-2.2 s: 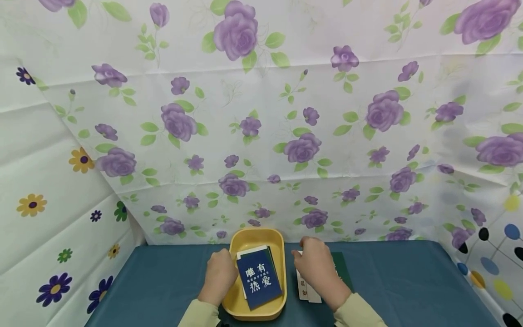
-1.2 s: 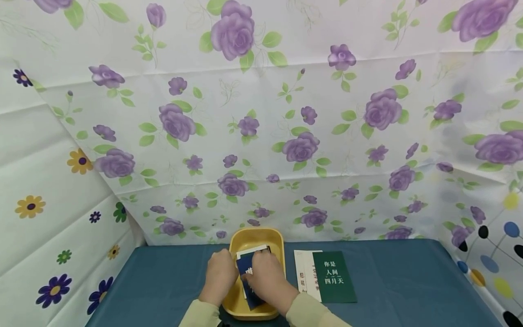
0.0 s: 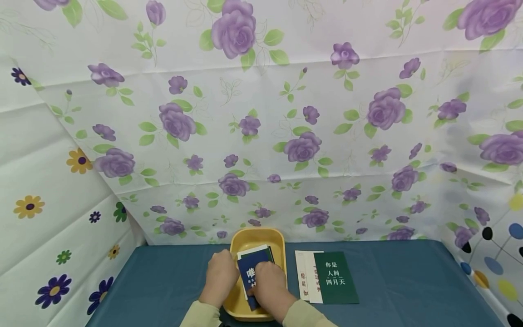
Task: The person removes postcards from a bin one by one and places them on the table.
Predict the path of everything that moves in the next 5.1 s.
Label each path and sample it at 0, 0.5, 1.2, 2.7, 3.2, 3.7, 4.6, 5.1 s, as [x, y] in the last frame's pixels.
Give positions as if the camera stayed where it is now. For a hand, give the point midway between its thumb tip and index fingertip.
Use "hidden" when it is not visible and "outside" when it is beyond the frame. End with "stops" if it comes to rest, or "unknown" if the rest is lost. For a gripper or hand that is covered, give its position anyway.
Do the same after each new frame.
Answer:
blue postcard reading 唯有热爱: [257, 276] [257, 277] [255, 282] [257, 270] [276, 258] [297, 249] [338, 249] [349, 268]
right hand: [252, 282] [252, 282] [258, 275] [263, 264] [279, 253] [300, 247] [340, 247] [352, 265]

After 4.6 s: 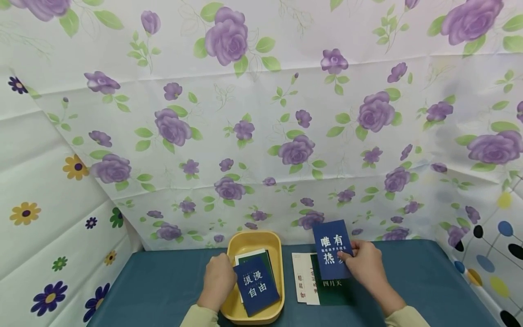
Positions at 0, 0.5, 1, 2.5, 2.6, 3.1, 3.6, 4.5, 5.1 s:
blue postcard reading 唯有热爱: [333, 250] [344, 269] [341, 275] stops
right hand: [336, 248] [347, 266] [344, 274] [343, 277] [341, 273] [301, 250] [262, 259] [250, 271] [251, 283]

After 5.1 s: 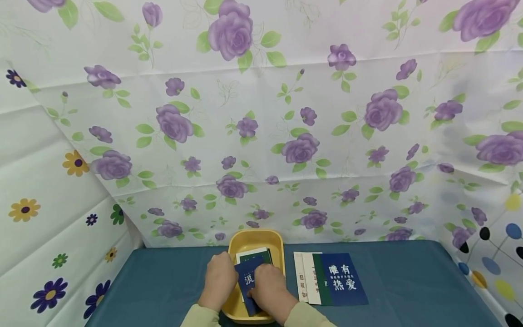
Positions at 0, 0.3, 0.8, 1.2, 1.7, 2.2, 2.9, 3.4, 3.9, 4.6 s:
blue postcard reading 浪漫自由: [253, 284] [253, 284] [253, 284] [253, 285] [253, 286] [253, 284] [256, 280] [267, 271] [287, 258] [319, 250]
right hand: [252, 282] [252, 283] [252, 283] [253, 284] [258, 277] [257, 275] [259, 271] [273, 262] [293, 250] [324, 247]

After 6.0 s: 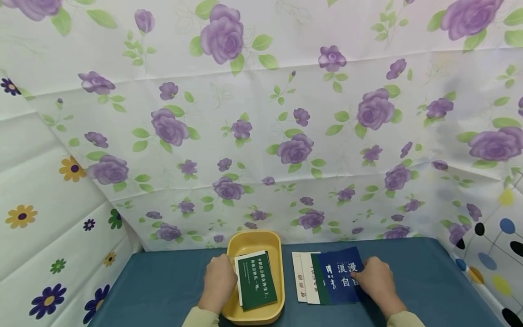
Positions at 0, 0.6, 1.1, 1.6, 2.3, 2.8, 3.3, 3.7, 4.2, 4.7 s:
right hand: [352, 271] [350, 273] [351, 273] [334, 252] [273, 251] [249, 265] [249, 275] [251, 273] [251, 276] [252, 282]

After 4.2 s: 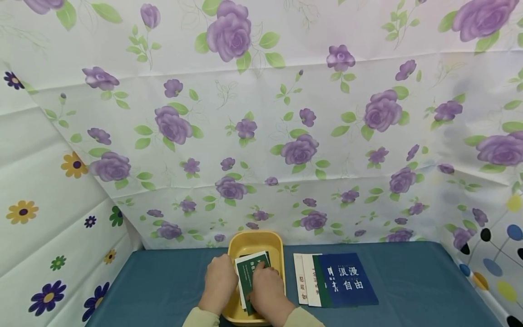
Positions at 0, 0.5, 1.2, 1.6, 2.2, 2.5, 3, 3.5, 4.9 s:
green postcard with two long lines of text: [253, 282] [253, 282] [254, 284] [255, 282] [254, 281] [253, 280] [252, 276] [258, 268] [353, 256]
right hand: [252, 276] [253, 282] [260, 275] [258, 273] [259, 272] [259, 270] [258, 267] [267, 259] [359, 252]

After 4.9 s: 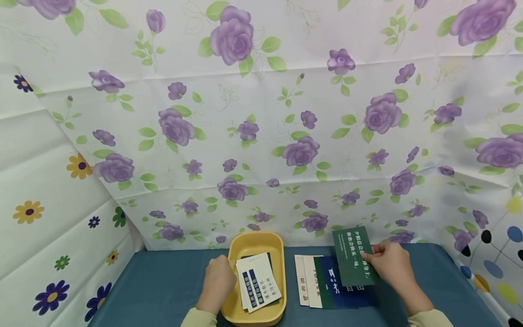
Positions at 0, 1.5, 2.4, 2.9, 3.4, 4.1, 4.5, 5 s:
green postcard with two long lines of text: [354, 257] [362, 274] [363, 279] [361, 280] [362, 285] stops
right hand: [360, 253] [368, 273] [365, 276] [361, 265] [337, 246] [298, 240] [272, 247] [253, 265]

